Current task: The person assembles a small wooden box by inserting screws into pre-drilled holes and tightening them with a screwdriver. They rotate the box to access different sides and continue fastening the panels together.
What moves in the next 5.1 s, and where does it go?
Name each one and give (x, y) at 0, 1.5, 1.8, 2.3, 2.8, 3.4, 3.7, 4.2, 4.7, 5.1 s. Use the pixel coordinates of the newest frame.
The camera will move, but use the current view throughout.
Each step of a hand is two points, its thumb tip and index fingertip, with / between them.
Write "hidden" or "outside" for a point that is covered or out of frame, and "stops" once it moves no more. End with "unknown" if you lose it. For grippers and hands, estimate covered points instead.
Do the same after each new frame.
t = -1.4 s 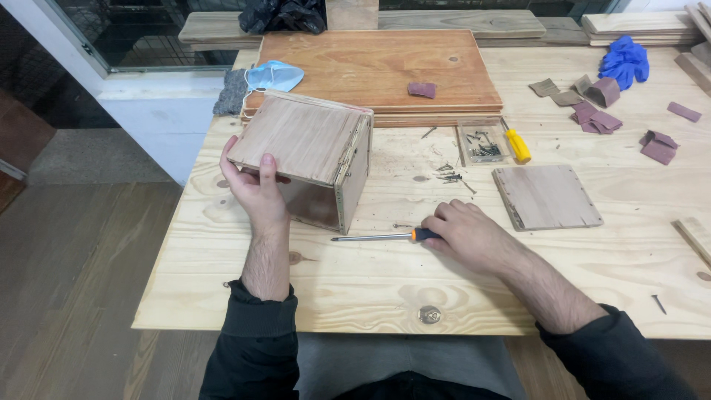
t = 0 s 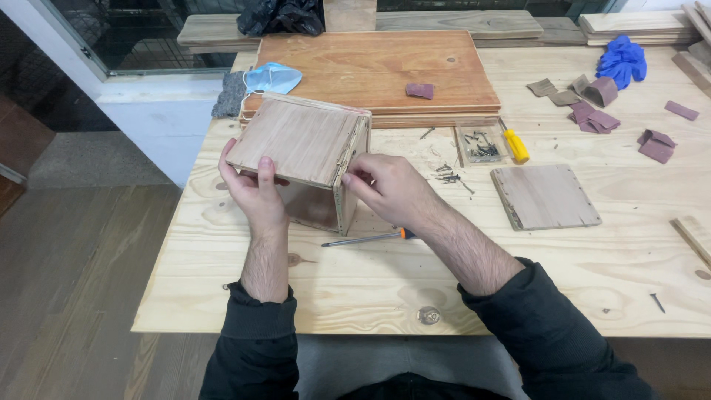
black and orange screwdriver: (400, 233) (400, 233) (400, 233) (400, 233) (400, 233) (401, 231) (447, 205) (464, 160) (459, 162) (456, 169)
small dark screw: hidden hidden hidden (389, 156) (451, 170) hidden hidden hidden hidden hidden
left hand: (263, 157)/(228, 142) (263, 156)/(228, 142) (263, 156)/(228, 140) (264, 157)/(229, 141) (264, 157)/(229, 143) (265, 159)/(263, 149) (271, 161)/(273, 154) stops
right hand: (347, 177)/(351, 176) (352, 174)/(351, 180) (352, 173)/(354, 180) (398, 161)/(396, 156) (456, 176)/(457, 171) (430, 242)/(424, 224) (469, 196)/(468, 178) (500, 156)/(508, 149) (495, 157)/(503, 151) (500, 151)/(502, 156)

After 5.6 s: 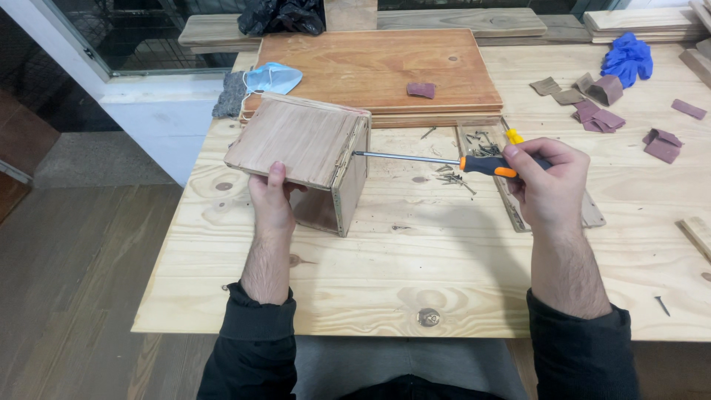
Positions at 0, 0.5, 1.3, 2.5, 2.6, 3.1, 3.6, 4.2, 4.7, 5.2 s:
left hand: (278, 163)/(277, 153) (279, 162)/(278, 153) (278, 163)/(276, 152) (271, 162)/(273, 152) (271, 161)/(270, 148) (272, 163)/(263, 151) (268, 162)/(262, 146) (269, 161)/(264, 148) (268, 161)/(265, 150) (264, 158)/(263, 149)
right hand: (508, 146)/(514, 157) (508, 148)/(513, 160) (495, 165)/(502, 185) (483, 184)/(487, 161) (479, 182)/(484, 162) (481, 183)/(484, 161) (483, 175)/(487, 157) (477, 175)/(480, 151) (476, 172)/(477, 152) (472, 171)/(473, 153)

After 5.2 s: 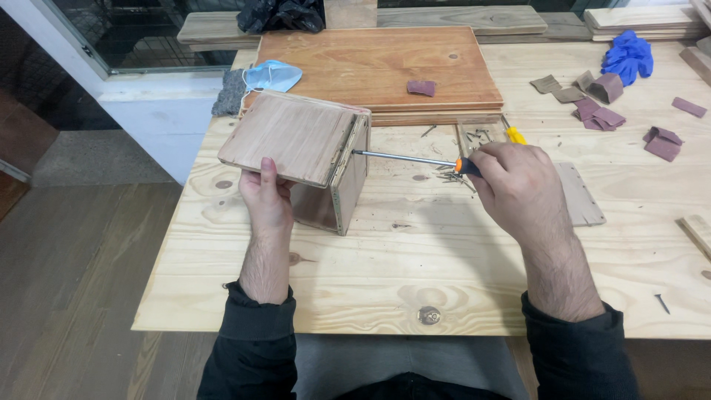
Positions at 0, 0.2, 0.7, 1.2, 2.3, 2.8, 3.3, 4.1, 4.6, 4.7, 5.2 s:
black and orange screwdriver: (457, 166) (457, 165) (455, 166) (457, 166) (456, 165) (447, 190) (400, 239) stops
small dark screw: hidden hidden hidden hidden hidden hidden hidden (370, 126) (372, 123) (375, 124) (444, 167)
right hand: (472, 171)/(474, 152) (471, 171)/(470, 153) (466, 175)/(468, 155) (472, 168)/(470, 153) (470, 170)/(471, 155) (463, 189)/(459, 173) (415, 242)/(406, 231) (373, 146)/(376, 130) (378, 126)/(380, 125) (382, 126)/(385, 125) (451, 167)/(452, 165)

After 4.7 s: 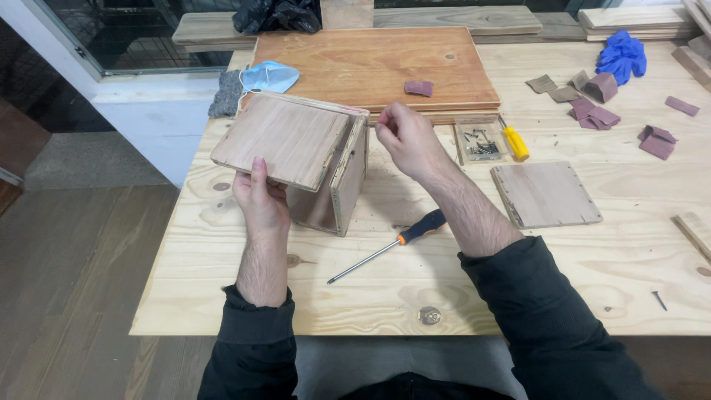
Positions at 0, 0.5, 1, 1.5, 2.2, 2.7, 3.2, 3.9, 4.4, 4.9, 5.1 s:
plywood box body: (332, 184) (332, 184) (332, 184) (332, 184) (332, 184) (332, 184) (332, 184) (332, 184) (332, 184) (332, 184) (336, 157)
square plywood panel: (280, 143) (279, 143) (282, 144) (281, 144) (277, 144) (273, 142) (270, 139) (361, 141) (550, 181) (558, 192) (554, 190)
small dark screw: (372, 126) (441, 167) hidden hidden hidden hidden hidden hidden hidden hidden hidden
small dark screw: (353, 152) (353, 152) (353, 153) (358, 154) (395, 153) (428, 177) (427, 184) stops
left hand: (256, 156)/(257, 151) (256, 157)/(255, 152) (255, 158)/(255, 153) (256, 158)/(256, 153) (255, 157)/(253, 151) (246, 155)/(248, 152) (242, 159)/(241, 154) (343, 196)/(310, 158) (309, 189)/(300, 179) (353, 207)/(321, 172) (352, 207)/(333, 194)
right hand: (379, 127)/(382, 126) (447, 168)/(449, 166) (360, 163)/(358, 150) (360, 159)/(362, 155) (404, 155)/(407, 153) (437, 172)/(437, 171) (431, 160)/(432, 159) (436, 179)/(419, 155) (595, 161)/(583, 154) (585, 166)/(586, 180) (578, 166)/(593, 182)

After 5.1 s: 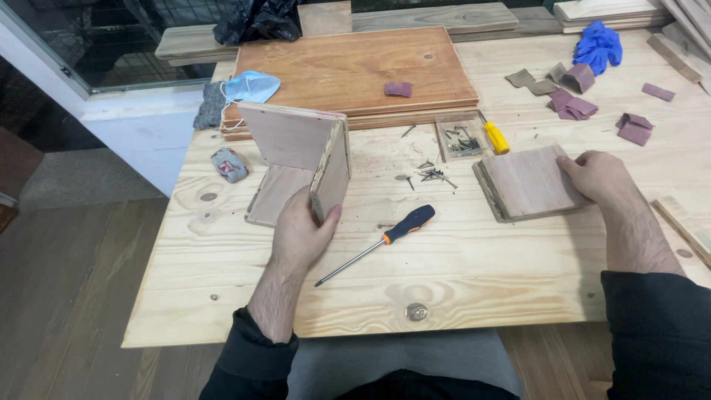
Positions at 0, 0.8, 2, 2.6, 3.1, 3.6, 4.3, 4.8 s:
plywood box body: (300, 163) (301, 154) (324, 172) (316, 185) (302, 182) (290, 188) stops
black and orange screwdriver: (384, 240) (386, 239) (384, 227) (395, 208) (438, 207) (445, 196) (445, 204) (445, 212)
left hand: (336, 210)/(317, 198) (327, 207)/(311, 218) (340, 185)/(325, 190) (335, 229)/(301, 200) (344, 203)/(312, 182) (335, 198)/(312, 188) (345, 204)/(318, 180) (346, 203)/(318, 182)
right hand: (557, 156)/(574, 172) (400, 242)/(397, 214) (397, 229)/(391, 215) (411, 212)/(409, 197) (458, 214)/(454, 200) (470, 206)/(464, 195) (470, 211)/(466, 201) (468, 211)/(481, 232)

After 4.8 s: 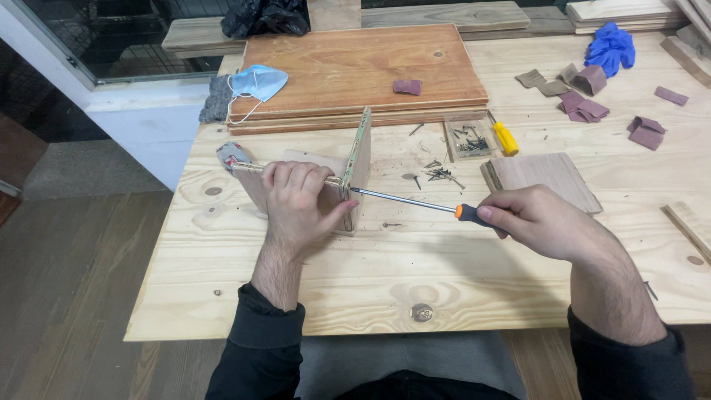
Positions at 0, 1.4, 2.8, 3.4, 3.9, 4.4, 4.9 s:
black and orange screwdriver: (458, 211) (460, 200) (462, 196) (462, 199) (462, 196) (463, 200) (461, 203)
right hand: (482, 211)/(494, 232) (482, 210)/(487, 196) (482, 204)/(483, 191) (480, 210)/(484, 188) (474, 204)/(491, 186) (480, 201)/(499, 204) (483, 213)/(479, 204)

